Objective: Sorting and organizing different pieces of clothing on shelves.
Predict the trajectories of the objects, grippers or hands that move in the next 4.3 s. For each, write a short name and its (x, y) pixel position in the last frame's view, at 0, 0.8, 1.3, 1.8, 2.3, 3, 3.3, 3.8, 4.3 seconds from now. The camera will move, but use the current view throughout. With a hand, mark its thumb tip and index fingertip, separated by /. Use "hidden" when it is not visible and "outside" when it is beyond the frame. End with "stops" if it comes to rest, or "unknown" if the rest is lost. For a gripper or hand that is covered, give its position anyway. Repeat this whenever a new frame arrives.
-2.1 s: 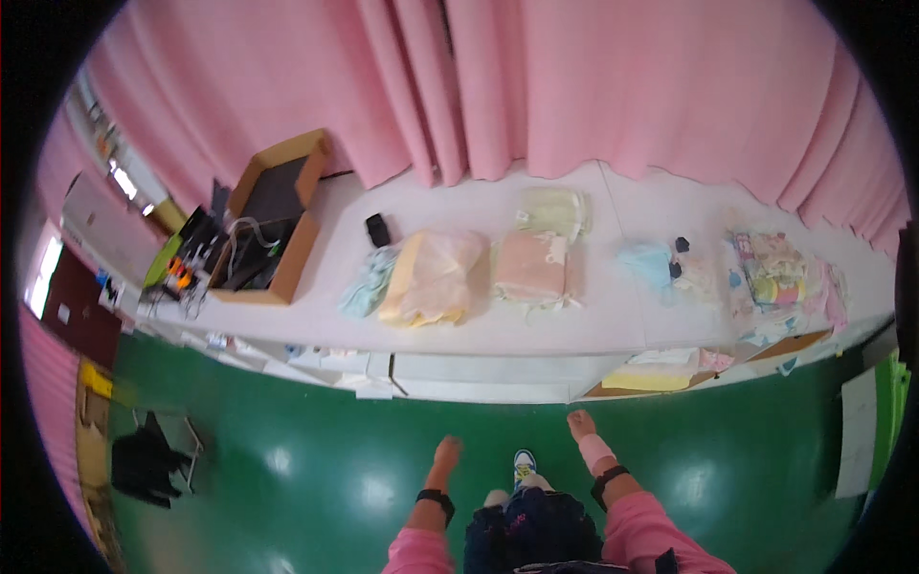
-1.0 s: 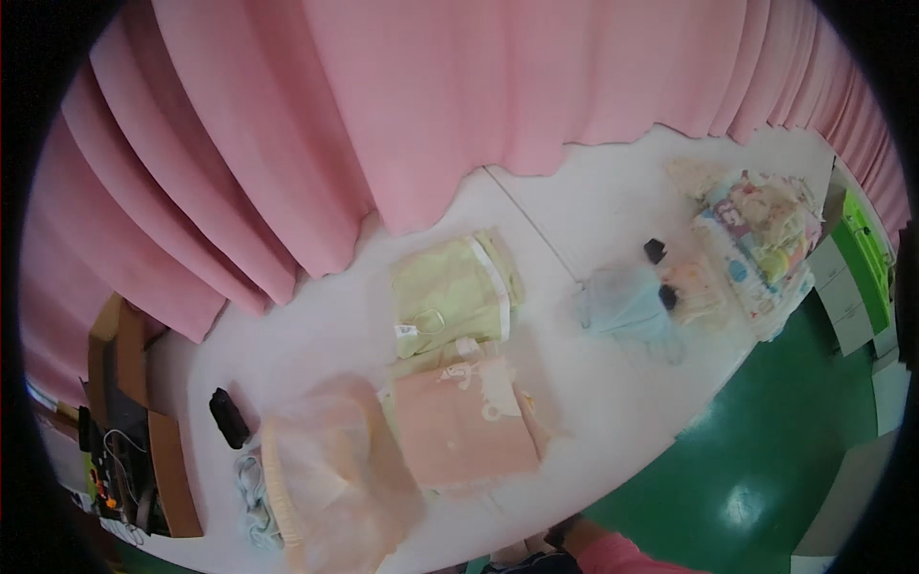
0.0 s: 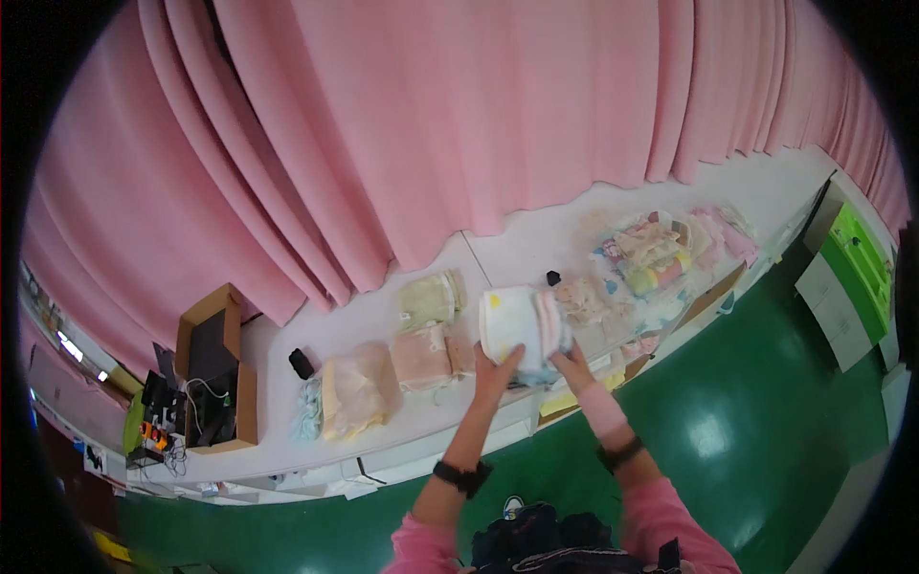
stack of folded pastel cloths: (523, 333) (493, 344) stops
left hand: (520, 349)/(493, 337) (431, 545)/(435, 544) outside outside outside (292, 542)/(296, 540) (289, 523)/(293, 522) (295, 476)/(294, 470) (299, 474)/(296, 468)
right hand: (549, 353)/(555, 330) (618, 451)/(619, 456) (524, 500)/(526, 499) (473, 567)/(478, 565) (400, 549)/(405, 551) (336, 510)/(339, 510) (316, 493)/(317, 487) (304, 473)/(307, 465) (312, 488)/(312, 479)

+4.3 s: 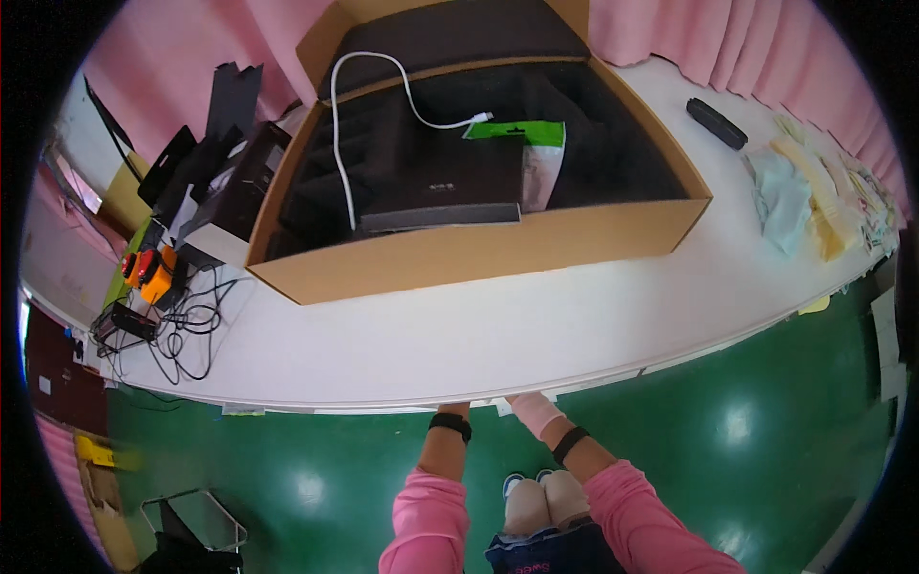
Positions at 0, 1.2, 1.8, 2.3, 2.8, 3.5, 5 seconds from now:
pink and blue baby shoes: hidden hidden (503, 475) (756, 162) (692, 160) stops
bunch of pink baby shoes: hidden hidden (693, 468) (792, 146) (751, 159) stops
left hand: (473, 370)/(465, 358) (453, 377)/(446, 366) (515, 500)/(506, 475) (792, 196)/(753, 125) (686, 313)/(678, 268) (438, 553)/(438, 544) (471, 565)/(473, 560)
right hand: (514, 399)/(515, 380) (525, 381)/(526, 363) (689, 498)/(701, 466) (806, 206)/(802, 161) (790, 269)/(787, 247) (496, 412)/(496, 401) (801, 259)/(798, 264)

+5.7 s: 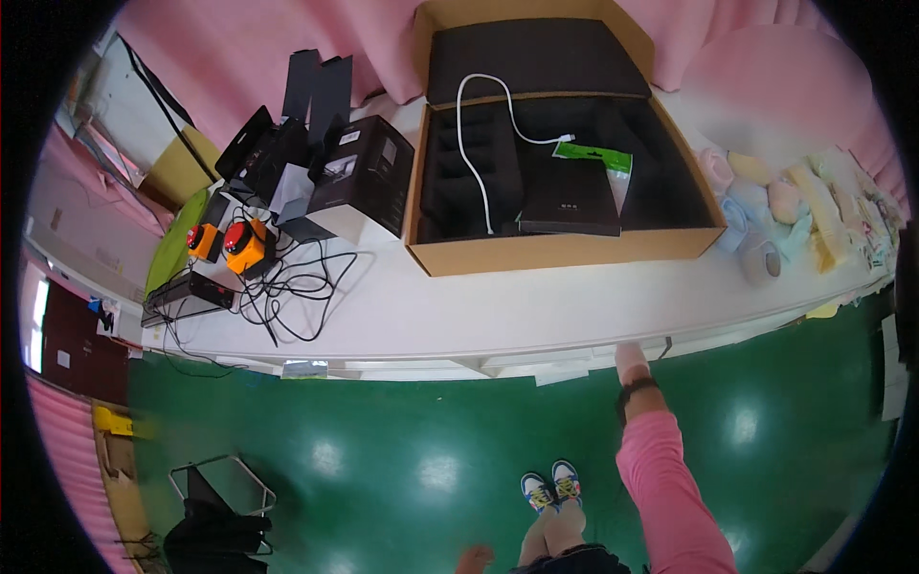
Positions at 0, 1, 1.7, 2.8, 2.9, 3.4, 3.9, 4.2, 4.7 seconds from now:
cream dotted baby bonnet with ties: hidden outside hidden (885, 238) stops
left hand: (490, 552)/(491, 547) (540, 499)/(546, 488) (704, 444)/(700, 439) (799, 386)/(795, 382) (802, 366)/(797, 366) (854, 340)/(852, 340) (900, 277)/(898, 275) (895, 248)/(888, 241) (896, 238)/(886, 235)
right hand: (624, 332)/(640, 330) outside unknown

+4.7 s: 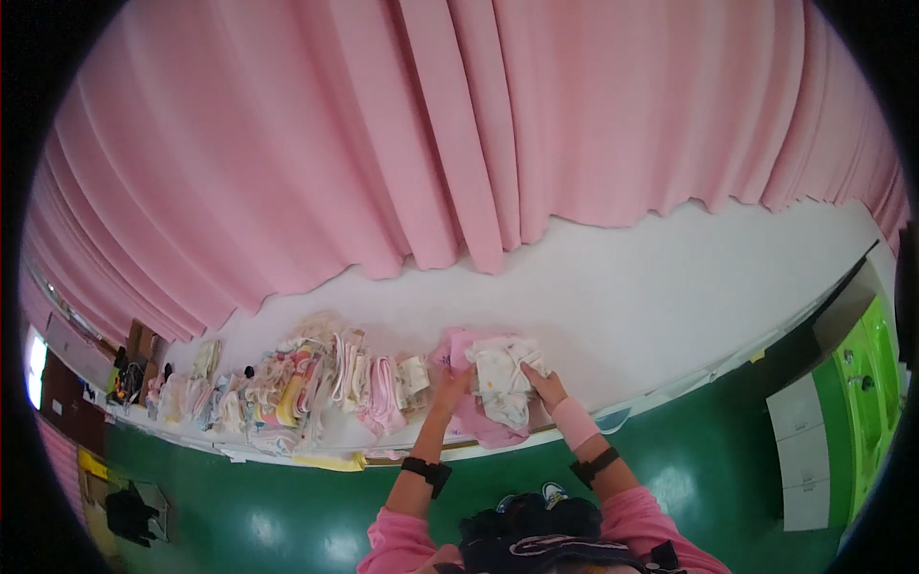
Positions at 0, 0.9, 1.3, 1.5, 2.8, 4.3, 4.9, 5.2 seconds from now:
crumpled white patterned baby garment: (505, 364) (641, 336) stops
small folded patterned cloth: (507, 410) (507, 410) (536, 364) (558, 354) (641, 320) stops
large folded pink garment: (471, 395) (535, 379) (528, 382) (537, 376) (539, 372) (553, 398) stops
small folded pink baby clothes: (381, 395) (381, 395) (381, 395) (381, 395) (381, 395) (445, 378) (442, 379) (524, 343)
folded white printed baby garment: (412, 377) (412, 377) (412, 377) (412, 377) (412, 377) (481, 354) (478, 356) (570, 330)
left hand: (476, 369)/(454, 367) (525, 382)/(500, 362) (513, 380)/(484, 368) (518, 378)/(486, 369) (469, 387)/(454, 366) (369, 400)/(345, 384) (447, 387)/(437, 377) (517, 356)/(501, 336)
right hand: (525, 365)/(526, 363) (662, 332)/(673, 329) (542, 356)/(553, 349) (562, 341)/(567, 333) (562, 357)/(565, 352) (478, 381)/(489, 374) (458, 381)/(471, 357) (548, 352)/(552, 339)

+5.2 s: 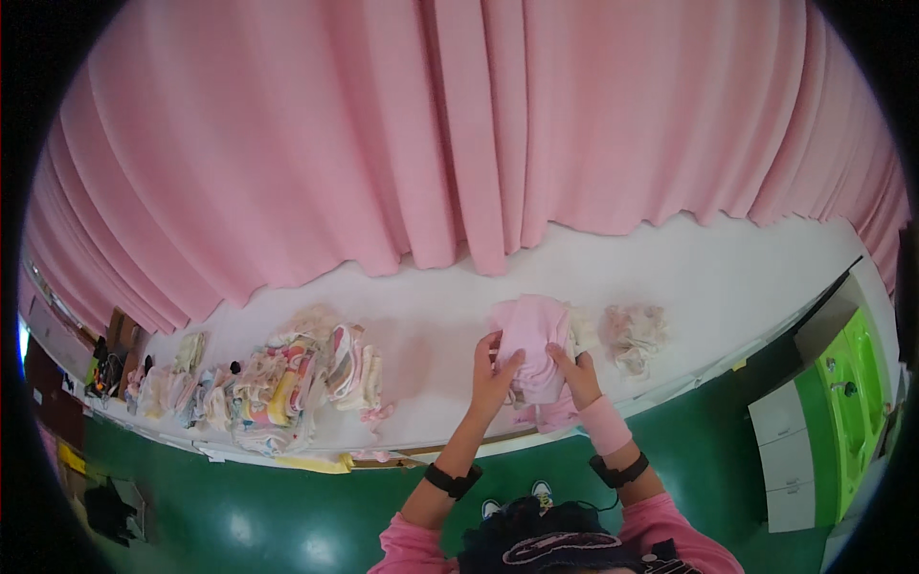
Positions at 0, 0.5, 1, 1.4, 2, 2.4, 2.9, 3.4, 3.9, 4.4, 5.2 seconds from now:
small folded pink baby clothes: (531, 342) (529, 355) (526, 340) (493, 342) (511, 333) (515, 338) (528, 322) (546, 339) (511, 336) (492, 318) (519, 314)
folded white printed baby garment: (574, 330) (574, 349) (566, 340) (537, 354) (551, 356) (551, 355) (651, 291) (655, 293) (644, 309) (644, 309) hidden
cream printed baby garment with ties: hidden hidden (615, 355) (615, 355) (615, 355) (615, 355) (615, 355) (615, 355) (615, 355) (550, 366) (643, 316)
left hand: (521, 356)/(503, 337) (522, 365)/(496, 347) (535, 373)/(517, 348) (504, 371)/(493, 352) (509, 359)/(505, 357) (503, 357)/(510, 360) (527, 348)/(525, 342) (548, 364)/(540, 363) (512, 351)/(508, 356) (483, 329)/(481, 318) (519, 333)/(512, 319)
right hand: (551, 353)/(553, 341) (575, 346)/(574, 350) (564, 339)/(572, 333) (562, 346)/(572, 334) (554, 350)/(567, 340) (554, 350)/(563, 336) (668, 296)/(672, 278) (662, 297)/(672, 291) (617, 333)/(627, 324) (541, 359)/(564, 350) (653, 317)/(670, 314)

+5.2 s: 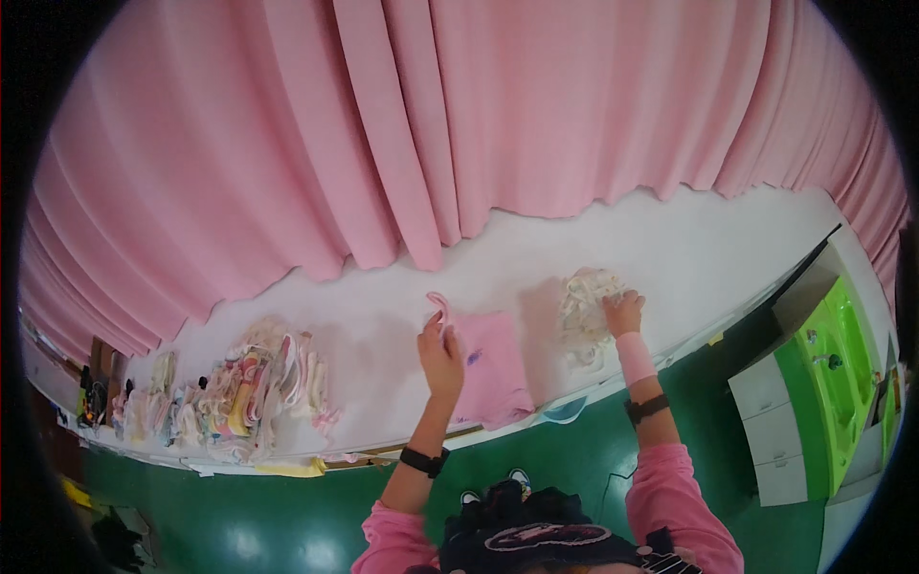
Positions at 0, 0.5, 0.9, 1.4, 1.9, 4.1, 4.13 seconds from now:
large folded pink garment: (490, 367) (490, 367) (457, 382) (387, 397) (375, 408) (295, 409) (295, 409)
small folded pink baby clothes: (439, 313) (483, 346) (463, 357) (409, 362) (387, 378) (291, 391) (291, 391)
left hand: (450, 330)/(442, 316) (473, 348)/(463, 341) (479, 363)/(471, 364) (419, 359)/(419, 349) (395, 396)/(386, 385) (237, 417)/(246, 415) (235, 416)/(245, 413)
right hand: (605, 302)/(624, 298) (531, 352)/(540, 340) (505, 357)/(511, 363) (464, 350)/(468, 339) (460, 371)/(474, 358) (243, 387)/(237, 368) (246, 382)/(243, 362)

